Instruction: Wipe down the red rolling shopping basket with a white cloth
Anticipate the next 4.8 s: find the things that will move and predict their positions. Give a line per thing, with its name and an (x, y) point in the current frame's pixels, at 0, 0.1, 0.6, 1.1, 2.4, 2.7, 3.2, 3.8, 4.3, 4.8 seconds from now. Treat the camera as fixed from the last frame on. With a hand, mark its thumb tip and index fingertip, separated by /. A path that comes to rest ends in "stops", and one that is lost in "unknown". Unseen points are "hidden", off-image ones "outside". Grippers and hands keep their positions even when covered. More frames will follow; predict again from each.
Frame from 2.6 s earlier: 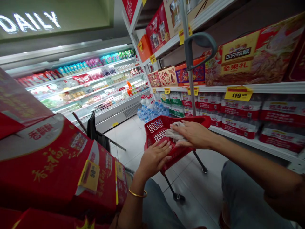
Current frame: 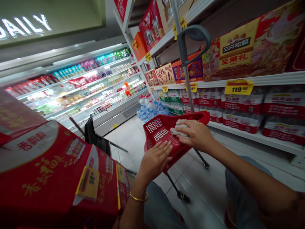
white cloth: (180, 131) (182, 129) (188, 124) (189, 123) (192, 120) (190, 122) (192, 124) (178, 142) (192, 131) (197, 126)
left hand: (170, 157)/(175, 146) (170, 157)/(175, 146) (170, 157)/(174, 146) (171, 157)/(174, 146) (167, 157)/(172, 146) (162, 160)/(167, 148) (179, 158)/(175, 133) (184, 174)/(181, 140) (182, 173)/(179, 137) (182, 172)/(179, 136)
right hand: (178, 136)/(175, 130) (180, 133)/(177, 128) (186, 128)/(182, 123) (186, 127)/(184, 120) (191, 122)/(189, 120) (189, 125)/(187, 122) (189, 129)/(187, 122) (171, 156)/(168, 151) (188, 138)/(185, 131) (195, 128)/(195, 120)

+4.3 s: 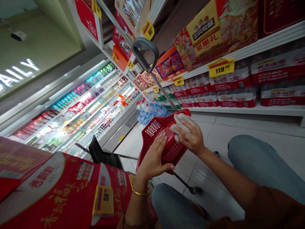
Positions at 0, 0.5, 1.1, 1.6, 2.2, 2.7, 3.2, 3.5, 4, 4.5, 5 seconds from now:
white cloth: (181, 126) (185, 120) (174, 129) (182, 120) (186, 113) (175, 126) (179, 121) (184, 115) (186, 115) (175, 132) (181, 117)
left hand: (176, 171)/(169, 136) (176, 170)/(168, 135) (176, 166)/(167, 136) (177, 165)/(168, 135) stops
right hand: (179, 135)/(175, 128) (184, 123)/(181, 115) (170, 139)/(168, 130) (177, 127)/(175, 121) (184, 117)/(181, 111) (172, 136)/(168, 128) (176, 130)/(173, 123) (181, 121)/(179, 115) (182, 121)/(181, 115) (173, 142)/(169, 135) (179, 122)/(176, 117)

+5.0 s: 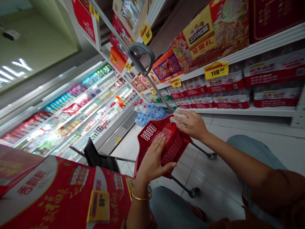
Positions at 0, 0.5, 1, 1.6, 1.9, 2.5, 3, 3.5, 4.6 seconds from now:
white cloth: (179, 118) (176, 116) (171, 124) (170, 127) (170, 130) (180, 129) (184, 128) (188, 127) (184, 126)
left hand: (177, 164)/(168, 136) (173, 166)/(166, 138) (170, 160)/(167, 140) (169, 148)/(166, 132) (169, 149)/(166, 135) (180, 150)/(170, 133) (182, 156)/(173, 134) (184, 159)/(173, 135) (186, 162)/(173, 135)
right hand: (177, 123)/(173, 118) (176, 118)/(174, 118) (170, 124)/(171, 125) (169, 129)/(172, 129) (169, 131)/(173, 132) (177, 137)/(174, 132) (182, 134)/(178, 129) (185, 123)/(182, 120) (181, 129)/(178, 125)

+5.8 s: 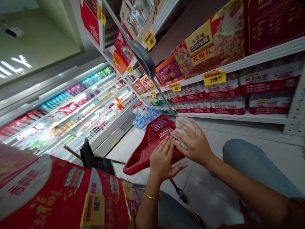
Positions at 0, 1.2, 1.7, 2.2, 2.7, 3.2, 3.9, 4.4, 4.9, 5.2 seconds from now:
white cloth: (182, 130) (190, 122) (186, 127) (187, 124) (193, 119) (182, 133) (190, 127) (194, 135) (192, 141) (189, 141)
left hand: (187, 165)/(176, 139) (188, 166)/(177, 140) (189, 169)/(178, 140) (188, 168)/(178, 140) (188, 170)/(177, 140) (188, 170)/(177, 143) (186, 171)/(178, 141) (179, 171)/(177, 145) (185, 167)/(179, 140) (196, 163)/(178, 132)
right hand: (176, 141)/(174, 133) (186, 124)/(184, 121) (182, 130)/(180, 130) (185, 123)/(182, 123) (190, 121)/(188, 119) (178, 142)/(175, 138) (185, 123)/(181, 122) (187, 126)/(184, 125) (188, 136)/(186, 131) (187, 140)/(184, 134)

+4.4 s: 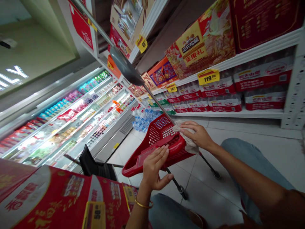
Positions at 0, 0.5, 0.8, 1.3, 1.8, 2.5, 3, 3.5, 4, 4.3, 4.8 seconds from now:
red rolling shopping basket: (161, 145) (159, 146) (158, 144) (156, 141) (158, 143) (156, 145) (151, 146) (148, 149) (144, 152) (144, 150) (144, 149)
white cloth: (188, 138) (186, 145) (183, 145) (177, 146) (181, 141) (134, 124) (150, 136) (161, 138) (129, 121) (143, 129) (154, 139)
left hand: (173, 177)/(170, 150) (178, 172)/(172, 146) (189, 168)/(170, 138) (184, 171)/(162, 142) (179, 171)/(161, 143) (178, 164)/(162, 141) (180, 171)/(154, 143) (181, 165)/(151, 143) (183, 169)/(149, 147) (181, 170)/(148, 147) (179, 162)/(151, 144)
right hand: (180, 130)/(178, 128) (181, 140)/(179, 134) (181, 144)/(177, 138) (179, 151)/(171, 145) (183, 145)/(178, 140) (136, 127)/(124, 117) (151, 138)/(144, 129) (163, 144)/(156, 140) (131, 129)/(119, 124) (143, 135)/(134, 132) (156, 144)/(149, 141)

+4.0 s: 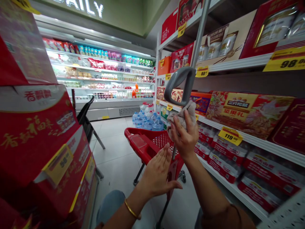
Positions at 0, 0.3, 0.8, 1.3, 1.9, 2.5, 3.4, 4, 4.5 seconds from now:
red rolling shopping basket: (160, 148) (158, 146) (156, 145) (157, 146) (152, 145) (156, 147) (155, 148) (157, 149) (159, 153)
white cloth: (181, 120) (175, 131) (171, 145) (182, 132) (169, 137) (168, 145) (171, 138) (169, 150) (173, 130)
left hand: (183, 190)/(171, 150) (178, 190)/(166, 148) (179, 181)/(166, 147) (178, 177)/(166, 149) (173, 172)/(164, 153) (173, 175)/(164, 155) (176, 181)/(166, 158) (173, 180)/(164, 158) (172, 180)/(165, 155)
right hand: (172, 125)/(174, 115) (168, 135)/(168, 128) (167, 150)/(166, 143) (176, 138)/(178, 130) (164, 141)/(164, 134) (164, 152)/(164, 145) (165, 145)/(165, 139) (166, 156)/(164, 149) (168, 135)/(170, 124)

